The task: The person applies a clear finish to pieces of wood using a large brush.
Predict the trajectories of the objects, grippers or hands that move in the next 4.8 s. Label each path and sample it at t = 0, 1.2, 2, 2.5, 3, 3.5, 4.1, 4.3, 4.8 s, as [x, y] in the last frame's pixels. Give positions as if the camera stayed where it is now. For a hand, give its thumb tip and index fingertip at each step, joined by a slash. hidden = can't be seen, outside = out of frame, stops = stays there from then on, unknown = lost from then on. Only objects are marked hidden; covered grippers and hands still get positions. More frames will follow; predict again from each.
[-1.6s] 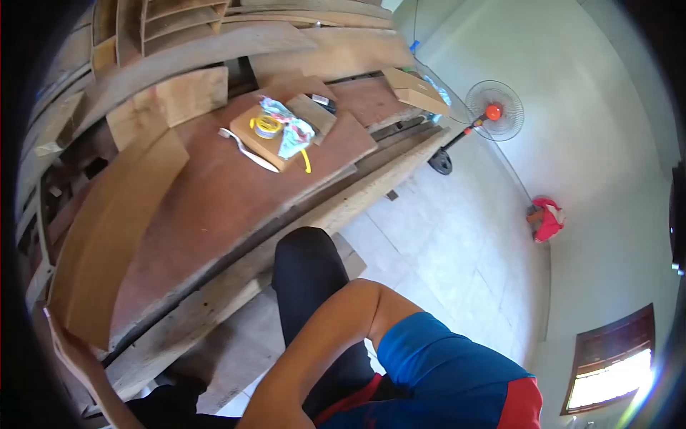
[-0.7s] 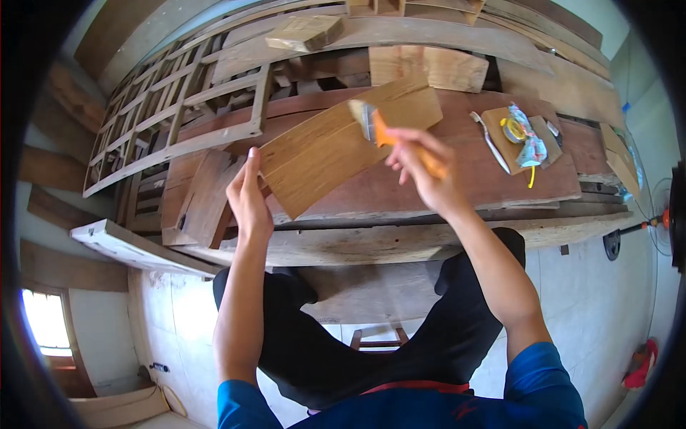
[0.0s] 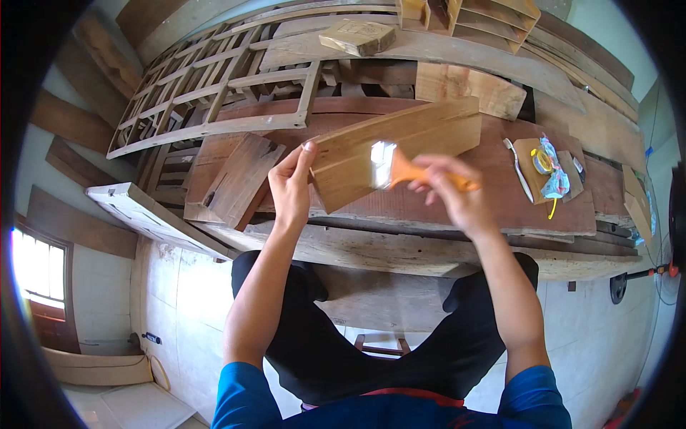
wide paintbrush with orange handle: [407, 169] [417, 160] [434, 142] [498, 135] [461, 135] [413, 151] [445, 144] [381, 185] [514, 128]
left hand: [308, 145]/[320, 149] [308, 150]/[319, 148] [308, 151]/[318, 150] [314, 154]/[321, 148] [315, 154]/[321, 147] [312, 154]/[322, 148] [319, 158]/[324, 148] [318, 159]/[323, 149] [329, 163]/[330, 146]
right hand: [432, 169]/[417, 162] [428, 177]/[422, 155] [447, 159]/[438, 142] [511, 137]/[502, 131] [473, 145]/[465, 135] [437, 162]/[423, 146] [457, 158]/[450, 142] [407, 204]/[394, 180] [521, 136]/[519, 124]

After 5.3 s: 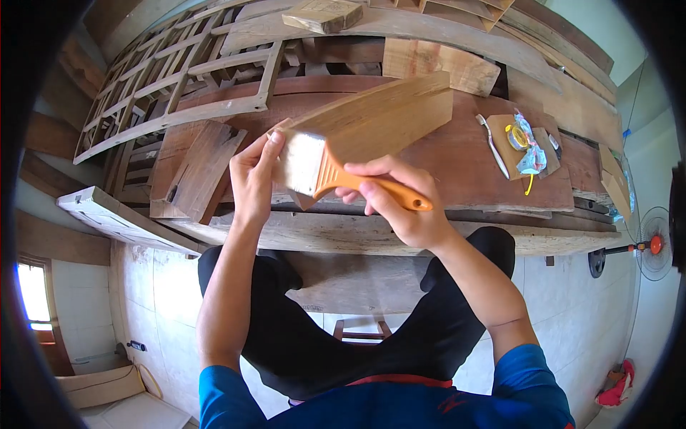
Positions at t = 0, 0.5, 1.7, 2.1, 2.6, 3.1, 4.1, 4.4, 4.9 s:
long light-brown wooden block with a ridge: [370, 125] [357, 126] [358, 122] [359, 130] [354, 124] [350, 134] [358, 124] stops
wide paintbrush with orange handle: [341, 175] [354, 174] [366, 165] [357, 185] [394, 149] [414, 129] [447, 122] [445, 129] [454, 114]
left hand: [277, 133]/[287, 127] [264, 127]/[284, 131] stops
right hand: [369, 183]/[352, 165] [384, 171]/[368, 165] [388, 169]/[372, 156] [380, 185]/[362, 174] [414, 150]/[398, 142] [436, 134]/[420, 124] [458, 123]/[447, 117] [456, 129]/[445, 122] [465, 123]/[455, 115]

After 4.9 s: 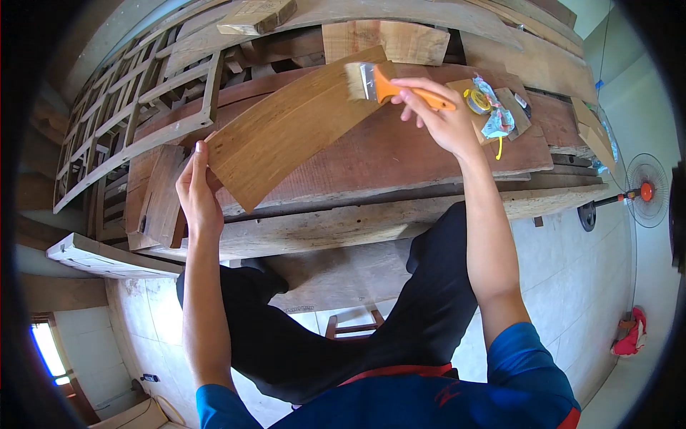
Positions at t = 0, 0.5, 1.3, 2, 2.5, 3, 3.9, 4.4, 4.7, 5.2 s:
long light-brown wooden block with a ridge: [295, 123] [293, 126] [294, 124] [296, 124] [297, 122] [294, 124] [268, 115] [231, 73] [242, 38] [312, 62]
wide paintbrush with orange handle: [391, 88] [376, 89] [387, 107] [397, 104] [420, 72] [393, 101] [362, 103] outside outside [497, 90]
left hand: [197, 146]/[215, 139] [196, 146]/[216, 139] [197, 144]/[216, 143] [196, 147]/[215, 142] [197, 147]/[215, 140] [195, 145]/[216, 142] [225, 161]/[221, 109] [261, 104]/[185, 62] [284, 94]/outside [343, 182]/outside
right hand: [404, 95]/[393, 88] [411, 89]/[389, 85] [406, 102]/[396, 97] [414, 92]/[409, 96] [431, 74]/[424, 79] [404, 91]/[398, 100] [404, 90]/[371, 89] outside unknown

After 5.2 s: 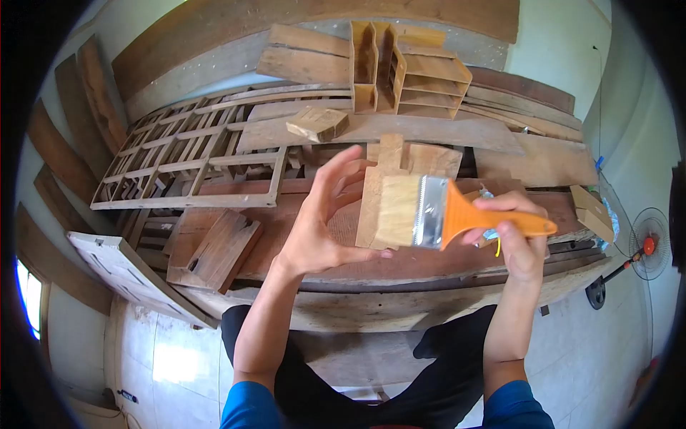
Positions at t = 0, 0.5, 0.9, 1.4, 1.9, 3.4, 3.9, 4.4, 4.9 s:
long light-brown wooden block with a ridge: [384, 202] [400, 216] [404, 222] [409, 228] [415, 233] [404, 225] [408, 232] [407, 230] [404, 225]
wide paintbrush with orange handle: [456, 214] [491, 175] [460, 242] [479, 194] [477, 200] [458, 245] [494, 200] [485, 195] [467, 249]
left hand: [388, 255]/[360, 149] [395, 267]/[376, 168] [398, 279]/[388, 188] [403, 283]/[392, 192] [407, 286]/[400, 199] [398, 279]/[391, 188] [397, 283]/[397, 192] [395, 283]/[399, 192] [396, 278]/[393, 188]
right hand: [502, 223]/[480, 195] [536, 201]/[518, 171] [518, 243]/[496, 215] [525, 252]/[503, 229] [520, 205]/[504, 187] [498, 252]/[488, 229] [535, 236]/[523, 214] [530, 216]/[524, 199] [523, 238]/[506, 222]

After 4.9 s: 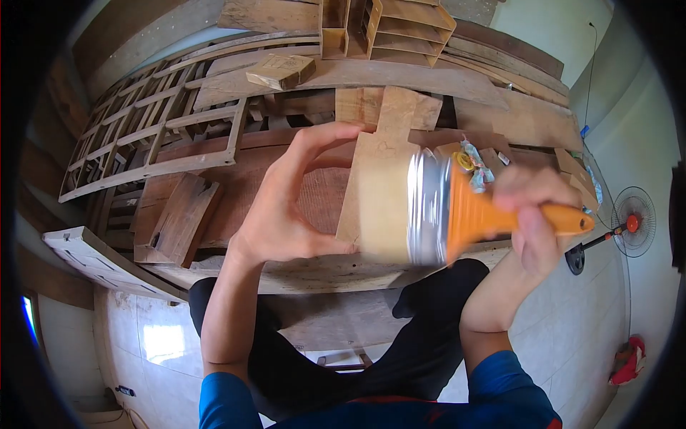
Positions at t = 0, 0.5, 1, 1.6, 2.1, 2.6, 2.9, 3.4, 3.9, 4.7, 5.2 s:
long light-brown wooden block with a ridge: [377, 177] [380, 172] [381, 173] [387, 170] [384, 192] [387, 187] [392, 181] [385, 180] [388, 181] [383, 185] [385, 170]
wide paintbrush with orange handle: [463, 211] [444, 243] [450, 215] [453, 224] [472, 174] [494, 152] [472, 238] [470, 219] [450, 227] [472, 179] [442, 221]
right hand: [538, 203]/[515, 179] [516, 239]/[494, 212] [527, 204]/[503, 192] [532, 207]/[510, 182] [532, 204]/[527, 182] [548, 189]/[540, 159] [530, 263]/[515, 230] [545, 213]/[523, 184] [517, 245]/[493, 214] [533, 199]/[521, 186] [521, 217]/[500, 181]

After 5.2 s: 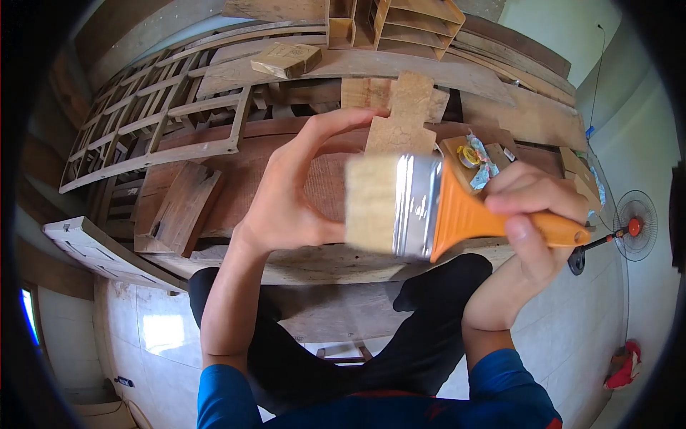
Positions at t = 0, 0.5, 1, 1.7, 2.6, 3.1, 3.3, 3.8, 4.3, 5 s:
long light-brown wooden block with a ridge: [397, 159] [395, 176] [390, 174] [393, 161] [391, 170] [386, 166] [384, 163] [376, 161] [383, 149] [383, 147]
wide paintbrush with orange handle: [456, 212] [500, 154] [494, 163] [466, 209] [456, 171] [468, 191] [481, 173] [464, 182] [353, 293] [357, 369]
left hand: [379, 232]/[374, 110] [376, 241]/[380, 121] [376, 239]/[377, 114] [376, 238]/[377, 113] [375, 223]/[370, 112] [377, 230]/[367, 109] [377, 227]/[368, 107] [370, 226]/[359, 104] [375, 235]/[337, 103] [369, 235]/[340, 104]
right hand: [536, 211]/[516, 173] [552, 185]/[534, 161] [556, 192]/[538, 170] [543, 218]/[525, 188] [523, 213]/[500, 188] [537, 213]/[516, 186] [538, 219]/[523, 192] [527, 214]/[511, 193] [408, 331]/[413, 326] outside

